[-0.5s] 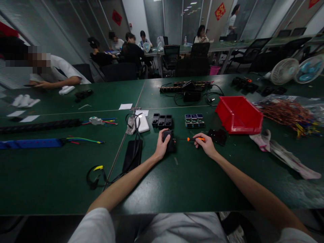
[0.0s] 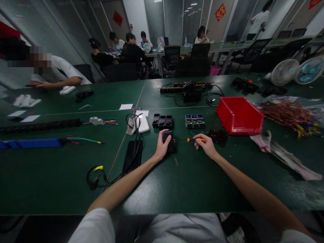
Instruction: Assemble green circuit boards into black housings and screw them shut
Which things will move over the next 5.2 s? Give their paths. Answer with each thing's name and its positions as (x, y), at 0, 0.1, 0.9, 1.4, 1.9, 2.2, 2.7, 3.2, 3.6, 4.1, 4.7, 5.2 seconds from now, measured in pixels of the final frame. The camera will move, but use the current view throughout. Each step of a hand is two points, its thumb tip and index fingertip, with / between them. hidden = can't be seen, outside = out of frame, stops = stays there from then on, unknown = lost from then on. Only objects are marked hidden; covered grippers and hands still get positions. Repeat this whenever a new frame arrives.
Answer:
left hand: (171, 137)/(168, 131) (171, 137)/(168, 131) (177, 142)/(170, 130) stops

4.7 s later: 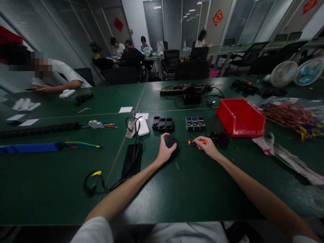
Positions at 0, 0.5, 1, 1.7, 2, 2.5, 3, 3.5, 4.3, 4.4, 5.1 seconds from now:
right hand: (196, 141)/(194, 143) (196, 141)/(193, 142) (196, 142)/(194, 140) (197, 140)/(196, 142) (196, 140)/(196, 141) (196, 140)/(195, 140) (199, 135)/(195, 137) (197, 139)/(195, 140) stops

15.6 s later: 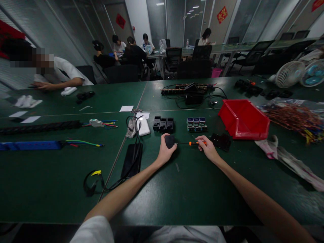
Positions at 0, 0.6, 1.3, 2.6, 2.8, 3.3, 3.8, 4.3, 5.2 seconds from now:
left hand: (176, 144)/(170, 135) (176, 145)/(170, 136) (176, 144)/(171, 136) (176, 144)/(171, 136) (176, 144)/(171, 136) (176, 144)/(170, 136) (169, 139)/(164, 134) (170, 140)/(165, 134) (172, 141)/(166, 134)
right hand: (198, 141)/(196, 140) (198, 143)/(196, 139) (197, 144)/(197, 139) (198, 142)/(197, 138) (198, 143)/(198, 138) (198, 141)/(197, 140) (197, 142)/(196, 142) (196, 143)/(195, 144) (195, 147)/(194, 145)

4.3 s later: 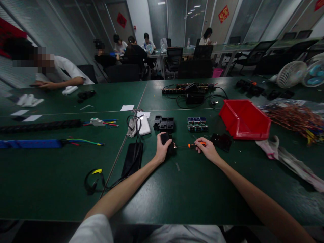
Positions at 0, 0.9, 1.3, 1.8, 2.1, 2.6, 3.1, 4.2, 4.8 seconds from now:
black plastic housing: (168, 144) (168, 144) (169, 144) (168, 144) (169, 144) (169, 144) (169, 144) (170, 141) (177, 151)
left hand: (171, 140)/(166, 134) (172, 140)/(167, 134) (172, 140)/(168, 134) (172, 141)/(167, 134) (173, 141)/(168, 134) (173, 141)/(168, 134) (173, 141)/(168, 134) (177, 146)/(168, 132) (183, 156)/(182, 146)

